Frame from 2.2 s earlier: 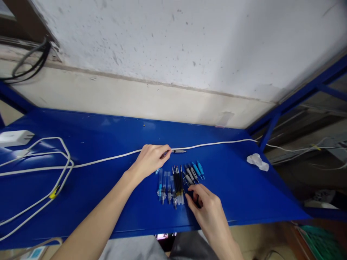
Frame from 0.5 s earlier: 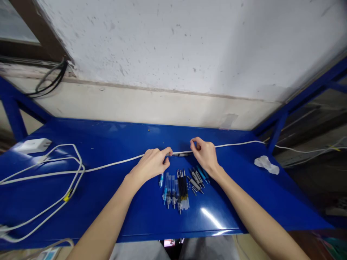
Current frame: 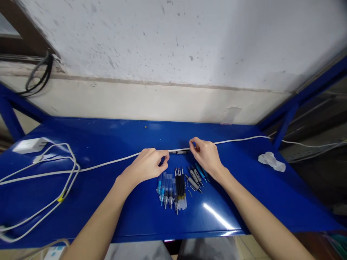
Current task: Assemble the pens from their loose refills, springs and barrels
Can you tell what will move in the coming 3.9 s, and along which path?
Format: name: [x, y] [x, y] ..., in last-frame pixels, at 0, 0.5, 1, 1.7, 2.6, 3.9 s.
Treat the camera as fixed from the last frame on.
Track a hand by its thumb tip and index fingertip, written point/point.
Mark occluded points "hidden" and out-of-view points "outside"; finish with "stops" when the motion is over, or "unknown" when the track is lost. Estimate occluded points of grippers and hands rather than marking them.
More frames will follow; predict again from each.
left hand: [163, 162]/[166, 164] [169, 158]/[158, 168] [171, 160]/[158, 172] [173, 154]/[175, 150] [171, 150]/[173, 155] [170, 147]/[169, 151]
right hand: [191, 144]/[189, 145] [189, 144]/[188, 147] [180, 156]/[180, 152] [182, 149]/[180, 150] [180, 150]/[176, 151] [185, 147]/[181, 149]

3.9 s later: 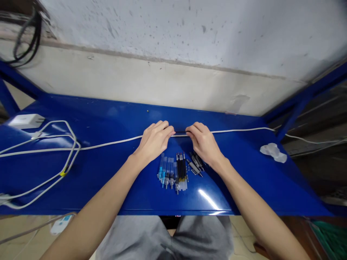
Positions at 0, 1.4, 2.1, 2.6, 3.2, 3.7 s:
grey pen grip section: hidden [210, 144] [212, 159] [212, 159] hidden hidden
black ink refill: [181, 132] [179, 133] [184, 133] [200, 138] [188, 171] [187, 171]
left hand: [173, 131]/[172, 136] [169, 131]/[169, 138] [176, 134]/[177, 138] [173, 133]/[179, 130] [172, 133]/[175, 134] [170, 135]/[173, 137]
right hand: [189, 132]/[185, 134] [199, 148]/[201, 152] [194, 132]/[191, 129] [211, 118]/[206, 126] [184, 141]/[187, 152] [181, 148]/[184, 154]

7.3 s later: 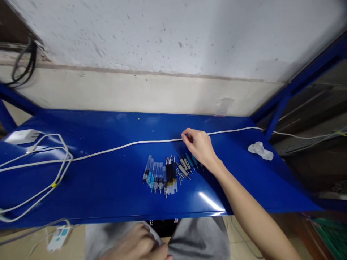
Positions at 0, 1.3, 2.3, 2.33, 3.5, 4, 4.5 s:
clear pen barrel with grey clicker: [147, 168] [147, 167] [144, 145] [143, 145] hidden hidden hidden
black ink refill: [175, 174] [174, 174] [174, 126] [174, 127] [178, 130] [172, 133] [168, 139]
left hand: [160, 247]/[160, 251] [154, 151]/[144, 157] [151, 145]/[151, 145] [151, 144]/[152, 142] [169, 142]/[166, 150] [161, 135]/[163, 137] [163, 139]/[167, 138]
right hand: [184, 135]/[183, 138] [172, 189]/[165, 146] [161, 143]/[183, 108] [162, 144]/[183, 110] [170, 140]/[171, 128] [180, 130]/[177, 129] [172, 136]/[171, 137]

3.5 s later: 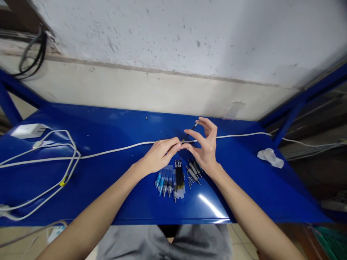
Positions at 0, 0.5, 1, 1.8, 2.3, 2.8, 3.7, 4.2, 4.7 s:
black ink refill: [189, 133] [182, 135] [178, 141] hidden hidden hidden hidden hidden hidden
small metal pen spring: hidden hidden hidden hidden [184, 173] [187, 134] [184, 144] hidden hidden
left hand: [181, 145]/[177, 152] [173, 137]/[174, 139] [175, 141]/[178, 140] [176, 143]/[175, 146] [176, 143]/[174, 146] [175, 143]/[172, 146] [183, 150]/[180, 148] [179, 146]/[181, 145] [174, 144]/[175, 148]
right hand: [182, 143]/[184, 131] [193, 133]/[190, 132] [185, 139]/[183, 140] [188, 175]/[184, 168] [186, 174]/[183, 171] [184, 136]/[187, 133] [180, 145]/[185, 144] [204, 133]/[201, 139] [212, 170]/[215, 171]

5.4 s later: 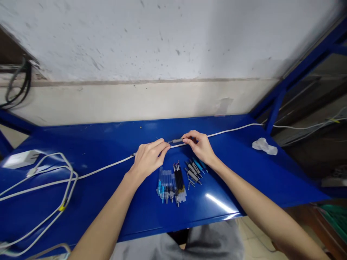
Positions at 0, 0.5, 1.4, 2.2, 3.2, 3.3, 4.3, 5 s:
clear pen barrel with grey clicker: [152, 149] [152, 149] hidden [154, 147] [165, 145] [166, 144] [168, 143] [166, 150]
left hand: [168, 147]/[169, 148] [168, 146]/[171, 146] [174, 153]/[184, 136] [174, 159]/[187, 135] [170, 146]/[171, 140] [170, 146]/[171, 141] [170, 145]/[170, 143] [171, 149]/[170, 149]
right hand: [182, 138]/[181, 139] [186, 138]/[183, 140] [179, 145]/[178, 152] [171, 150]/[169, 150] [178, 144]/[180, 142] [178, 144]/[180, 143] [181, 142]/[180, 143] [179, 148]/[181, 150]

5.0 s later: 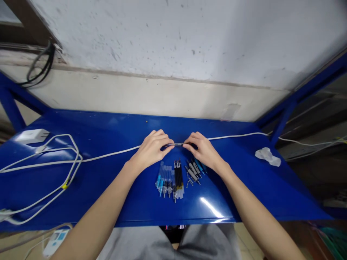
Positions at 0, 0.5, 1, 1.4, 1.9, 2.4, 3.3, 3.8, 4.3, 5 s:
clear pen barrel with dark clicker: hidden hidden hidden hidden hidden hidden hidden [172, 134] [174, 142] [173, 142]
black ink refill: hidden hidden hidden [181, 176] [181, 176] [181, 176] [180, 179] [182, 123] [186, 128] [188, 129]
left hand: [174, 145]/[174, 145] [171, 145]/[169, 147] [170, 142]/[170, 144] [165, 152]/[161, 159] [155, 163]/[160, 162] [170, 134]/[180, 126] [163, 134]/[178, 129] [169, 136]/[177, 132] [176, 141]/[181, 140] [179, 141]/[181, 141]
right hand: [183, 145]/[184, 147] [186, 146]/[185, 145] [187, 142]/[185, 143] [198, 134]/[193, 134] [195, 136]/[189, 137] [192, 138]/[186, 136] [180, 198]/[173, 157] [174, 138]/[188, 110] [177, 141]/[184, 124] [188, 133]/[187, 124]

